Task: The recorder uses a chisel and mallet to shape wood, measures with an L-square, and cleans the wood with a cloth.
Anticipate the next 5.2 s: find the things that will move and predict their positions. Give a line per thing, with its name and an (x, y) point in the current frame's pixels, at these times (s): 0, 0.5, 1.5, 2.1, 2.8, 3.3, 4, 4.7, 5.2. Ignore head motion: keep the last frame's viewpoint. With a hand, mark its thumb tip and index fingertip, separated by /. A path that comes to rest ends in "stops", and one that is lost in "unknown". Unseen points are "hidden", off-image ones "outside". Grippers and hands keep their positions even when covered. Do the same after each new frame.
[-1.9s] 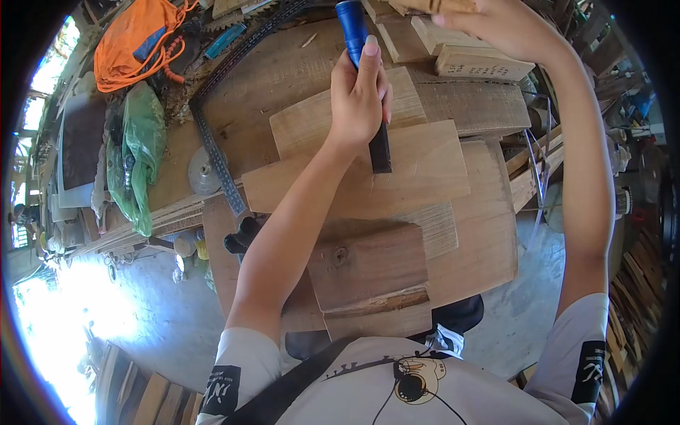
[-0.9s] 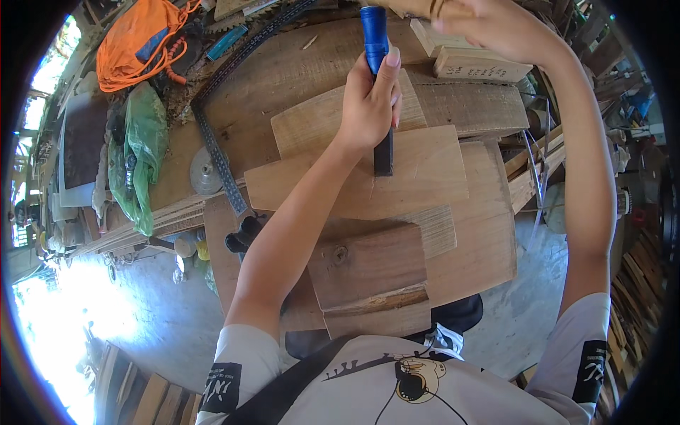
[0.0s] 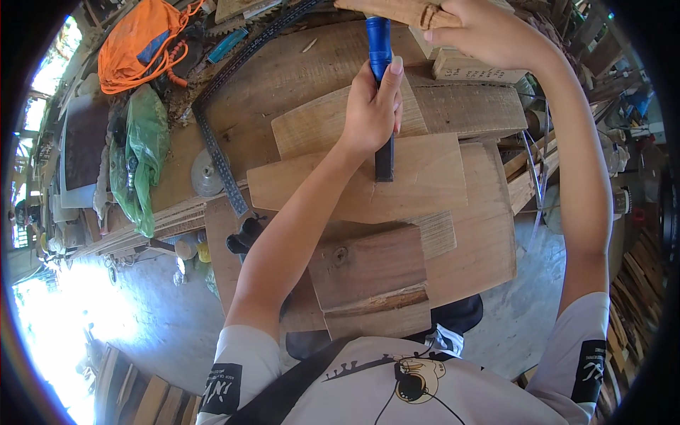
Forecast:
blue-handled chisel: (381, 104) (384, 106) (379, 109) (286, 99) (283, 87) stops
wooden club mallet: (402, 10) (408, 5) (457, 10) (434, 87) (451, 99) (445, 102) stops
black metal L-square: (231, 68) (231, 68) (231, 68) (231, 68) (231, 68) (231, 68) (242, 61) (237, 64) (252, 77)
left hand: (400, 56)/(394, 83) (401, 58)/(397, 85) (392, 61)/(390, 91) (256, 62)/(273, 70) (291, 83)/(285, 67) (235, 117)/(217, 111) (219, 131)/(204, 119) (205, 118)/(160, 118) (211, 160)/(217, 150)
right hand: (429, 33)/(452, 40) (437, 29)/(456, 38) (442, 32)/(453, 27) (447, 111)/(455, 105) (467, 133)/(469, 129) (500, 132)/(482, 131) (488, 125)/(478, 130) stops

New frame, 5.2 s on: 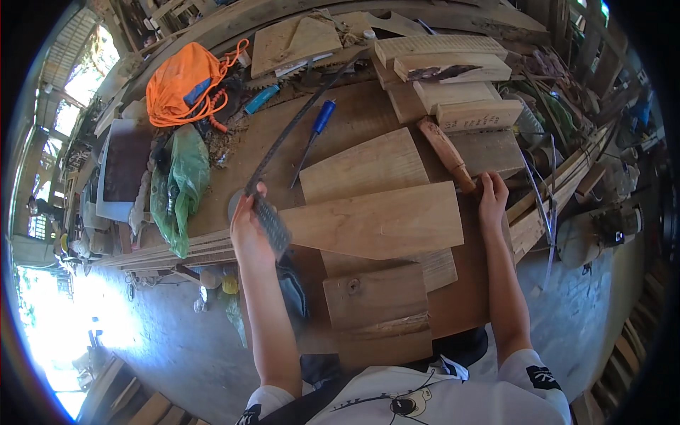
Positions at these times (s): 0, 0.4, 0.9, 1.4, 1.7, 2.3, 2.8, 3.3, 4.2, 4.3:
black metal L-square: (285, 133) (288, 193) (332, 186) (343, 193) (346, 193) (346, 192) (349, 197) (332, 269) (363, 231) (363, 232)
left hand: (248, 199)/(253, 191) (235, 290)/(227, 263) (259, 236)/(264, 219) (291, 247)/(283, 226) (302, 246)/(288, 226) (303, 245)/(287, 224) (286, 246)/(271, 227) (192, 292)/(225, 266) (286, 196)/(290, 195) (286, 197)/(289, 195)
right hand: (485, 172)/(479, 179) (498, 172)/(491, 177) (499, 172)/(492, 162) (496, 175)/(496, 165) (489, 174)/(490, 167) (495, 171)/(499, 163) (515, 175)/(514, 164) (534, 227)/(530, 225) (507, 186)/(506, 195) (507, 186)/(505, 194)

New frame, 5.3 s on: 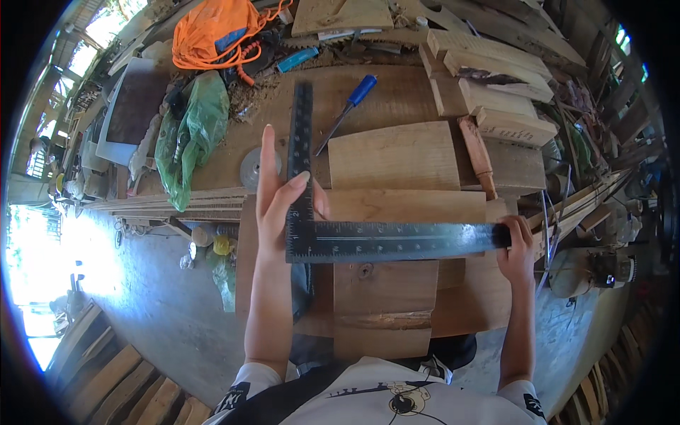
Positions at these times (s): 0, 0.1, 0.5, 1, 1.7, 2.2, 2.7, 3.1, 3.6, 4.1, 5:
black metal L-square: (370, 241) (380, 213) (555, 139) (474, 244) (477, 255) (490, 238) (461, 208) (378, 129) (298, 46) (309, 70) (309, 70)
left hand: (289, 175)/(296, 125) (300, 149)/(306, 105) (305, 159)/(241, 77) (382, 239)/(376, 174) (396, 246)/(404, 198) (392, 228)/(391, 186) (358, 251)/(350, 211) (297, 229)/(290, 230) (251, 124)/(241, 137) (304, 191)/(287, 159) (351, 255)/(336, 194)
right hand: (504, 240)/(504, 221) (507, 243)/(507, 229) (509, 283)/(499, 290) (476, 334)/(455, 361) (469, 340)/(465, 357) (496, 308)/(490, 319) (513, 283)/(523, 295) (544, 225)/(554, 211) (490, 269)/(496, 255) (525, 168)/(544, 138) (506, 136)/(514, 107)

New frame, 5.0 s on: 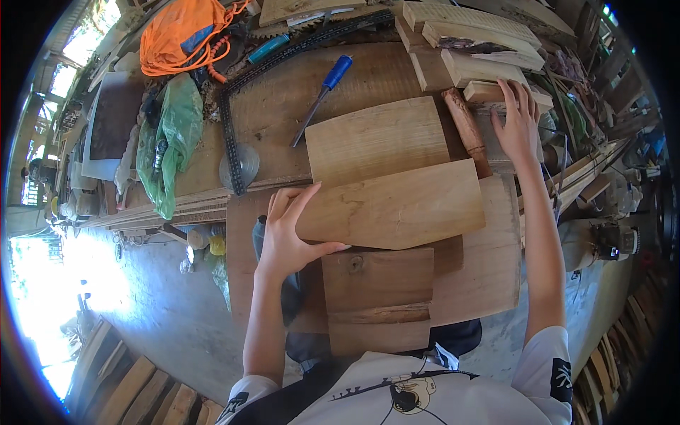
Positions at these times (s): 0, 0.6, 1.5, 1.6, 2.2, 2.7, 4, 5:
wooden club mallet: (466, 129) (466, 129) (509, 182) (509, 182) (479, 229) (488, 182) (453, 149) (448, 178)
tapered light wooden board: (392, 207) (382, 197) (371, 188) (383, 203) (414, 210) (416, 198) (415, 195) (411, 202)
left hand: (340, 247)/(318, 185) (325, 231)/(296, 172) (326, 261)/(284, 219) (345, 287)/(310, 250) (403, 281)/(396, 224) (412, 276)/(404, 215) (417, 275)/(385, 193) (418, 276)/(385, 194)
right hand: (497, 108)/(502, 77) (472, 164)/(484, 138) (531, 208)/(527, 186) (543, 223)/(536, 193) (537, 189)/(532, 210) (539, 147)/(534, 175) (473, 81)/(482, 102) (454, 98)/(457, 114)

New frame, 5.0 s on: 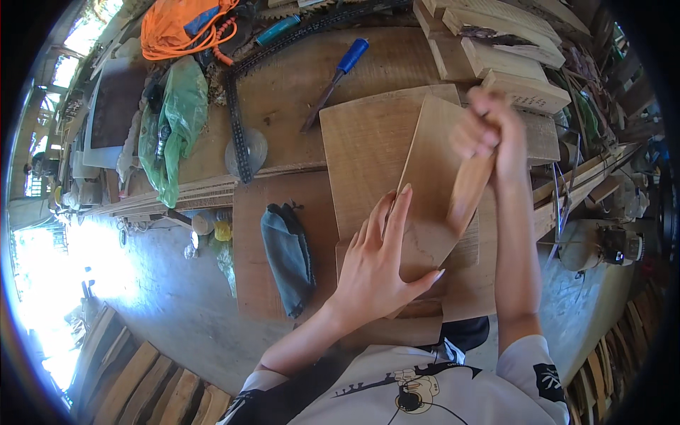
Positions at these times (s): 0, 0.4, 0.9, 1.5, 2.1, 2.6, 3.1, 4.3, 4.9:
blue-handled chisel: (335, 82) (335, 82) (335, 82) (335, 82) (335, 82) (335, 82) (321, 82) (412, 299) (433, 282)
wooden club mallet: (473, 175) (355, 257) (348, 307) (389, 221) (371, 190) (360, 136) stops
tapered light wooden board: (430, 197) (451, 174) (434, 193) (434, 202) (432, 203) (428, 203) (427, 202) (431, 197) (427, 195)
left hand: (433, 273)/(404, 187) (390, 268)/(363, 201) (407, 314)/(394, 304) (383, 162)/(404, 187) (391, 163)/(385, 168) (357, 117)/(340, 83) (341, 68)/(332, 55) (456, 313)/(447, 314) (471, 311)/(456, 306)
right hand: (481, 90)/(483, 108) (378, 283)/(367, 213) (468, 151)/(468, 142) (466, 158)/(460, 147) stops

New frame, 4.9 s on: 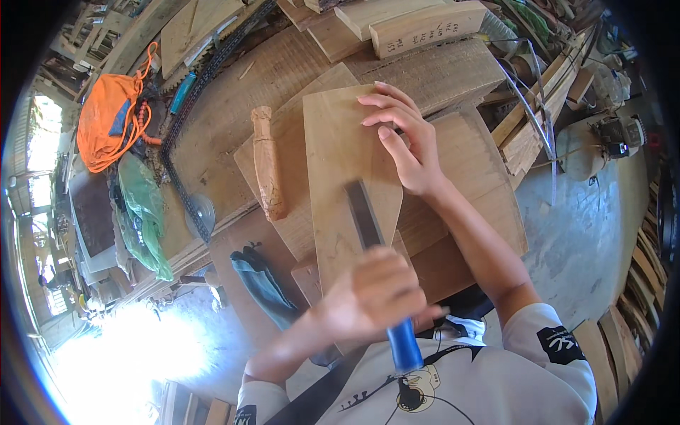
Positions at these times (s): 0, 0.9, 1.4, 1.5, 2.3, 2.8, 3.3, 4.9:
blue-handled chisel: (385, 278) (411, 239) (423, 207) (416, 217) (440, 192) (432, 180) (437, 180) (428, 229)
left hand: (435, 298)/(408, 301) (463, 263)/(460, 241) (378, 244)/(307, 188) (379, 242)/(304, 185) (383, 243)/(311, 181) (385, 239)/(310, 182) (382, 238)/(289, 181) (376, 256)/(303, 191)
right hand: (381, 131)/(369, 125) (478, 328)/(472, 274) (477, 218)/(469, 204) (459, 239)/(451, 216) (466, 214)/(453, 186) (463, 199)/(449, 174) (455, 193)/(442, 172) (457, 247)/(453, 231)

